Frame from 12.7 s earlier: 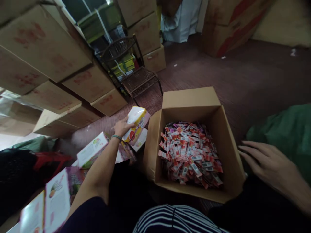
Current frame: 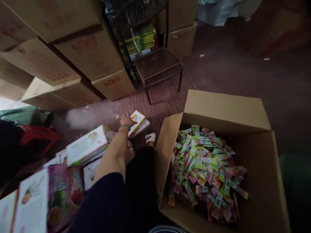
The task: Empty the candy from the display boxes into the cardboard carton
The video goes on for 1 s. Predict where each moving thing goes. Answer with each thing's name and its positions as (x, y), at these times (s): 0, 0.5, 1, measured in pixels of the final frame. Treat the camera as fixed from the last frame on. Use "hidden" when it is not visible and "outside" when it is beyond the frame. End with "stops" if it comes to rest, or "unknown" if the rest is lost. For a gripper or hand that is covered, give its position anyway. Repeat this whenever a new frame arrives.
yellow and pink candy display box: (138, 124) (147, 125) (171, 128)

